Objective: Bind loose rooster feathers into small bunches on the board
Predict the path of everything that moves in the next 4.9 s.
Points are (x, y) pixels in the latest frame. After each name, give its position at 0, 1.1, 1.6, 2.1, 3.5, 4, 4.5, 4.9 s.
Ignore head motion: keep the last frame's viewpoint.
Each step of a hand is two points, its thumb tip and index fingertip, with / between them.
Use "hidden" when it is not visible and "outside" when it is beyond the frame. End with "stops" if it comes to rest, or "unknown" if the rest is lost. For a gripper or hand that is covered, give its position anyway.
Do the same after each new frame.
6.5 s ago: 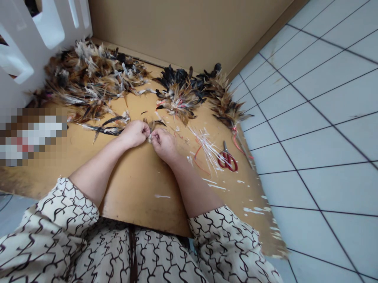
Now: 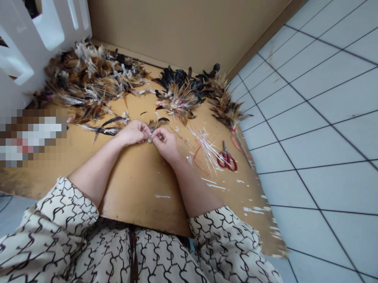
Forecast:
left hand: (148, 138)/(150, 137) (150, 138)/(151, 133) (150, 138)/(151, 133) (149, 138)/(152, 133) (148, 137)/(151, 131) (148, 138)/(150, 137) (149, 134)/(147, 137) (151, 130)/(153, 132)
right hand: (150, 136)/(152, 138) (151, 136)/(153, 137) (150, 135)/(152, 135) (150, 134)/(152, 135) (153, 127)/(152, 132) (151, 132)/(152, 136) (149, 137)/(150, 136) (148, 137)/(151, 138)

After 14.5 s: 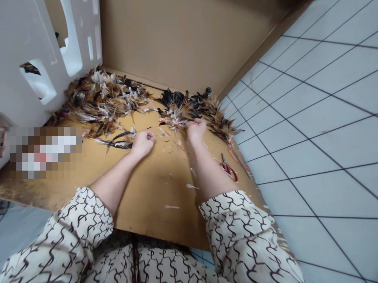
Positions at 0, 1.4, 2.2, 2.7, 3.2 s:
long black feather tuft: (120, 144) (131, 149) (138, 169) stops
left hand: (154, 138)/(155, 139) (155, 138)/(147, 129) (125, 129)/(108, 123) (134, 130)/(130, 121) unknown
right hand: (186, 124)/(191, 119) (165, 162)/(165, 160) stops

